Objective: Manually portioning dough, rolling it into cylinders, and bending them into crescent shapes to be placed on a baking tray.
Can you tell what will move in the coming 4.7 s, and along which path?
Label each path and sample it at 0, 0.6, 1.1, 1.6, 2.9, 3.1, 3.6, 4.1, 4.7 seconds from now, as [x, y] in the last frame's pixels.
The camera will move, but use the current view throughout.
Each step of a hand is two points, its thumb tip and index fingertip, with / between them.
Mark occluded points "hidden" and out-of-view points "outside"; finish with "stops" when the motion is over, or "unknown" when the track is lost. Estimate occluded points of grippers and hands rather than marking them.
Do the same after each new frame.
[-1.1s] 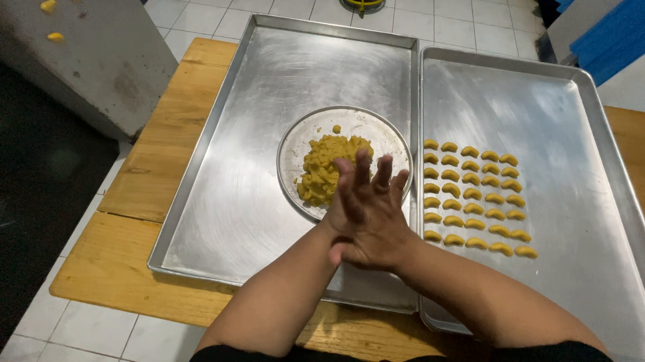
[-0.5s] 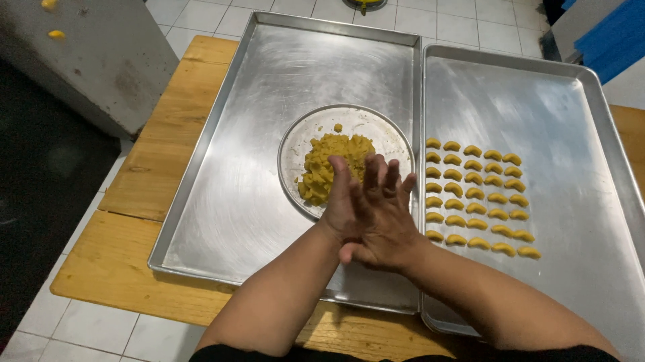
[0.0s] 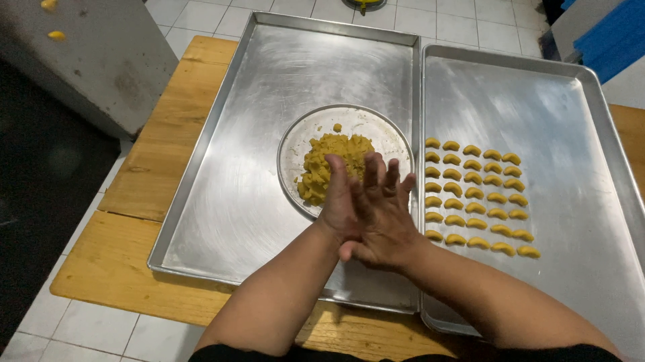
left hand: [324, 153]/[398, 160] [320, 155]/[396, 143] [324, 155]/[407, 141] [321, 153]/[404, 141] [316, 159]/[390, 137] [324, 157]/[391, 142] [327, 163]/[391, 145] [332, 165]/[400, 142] [328, 150]/[395, 128]
right hand: [338, 258]/[351, 180] [363, 221]/[385, 146] [363, 219]/[381, 144] [357, 214]/[377, 143] [371, 223]/[390, 143] [373, 199]/[400, 120] [365, 199]/[401, 123] [364, 173]/[406, 117] [351, 219]/[376, 144]

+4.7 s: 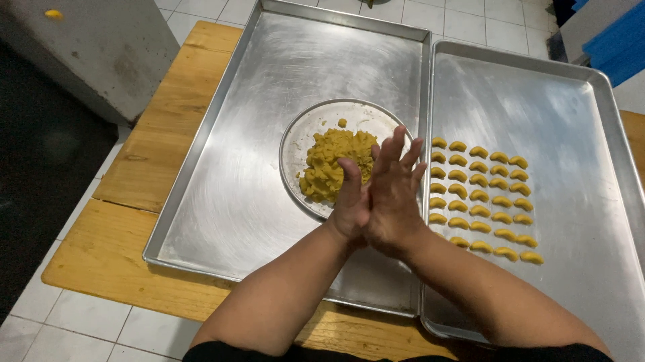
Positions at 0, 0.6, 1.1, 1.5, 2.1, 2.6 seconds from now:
left hand: [337, 145]/[407, 125] [332, 144]/[406, 123] [323, 150]/[407, 147] [325, 152]/[390, 142] [346, 145]/[394, 144] [340, 155]/[424, 150]
right hand: [357, 218]/[387, 140] [350, 238]/[376, 153] [414, 163]/[433, 103] [377, 205]/[376, 189] [369, 197]/[375, 174] [385, 183]/[406, 109]

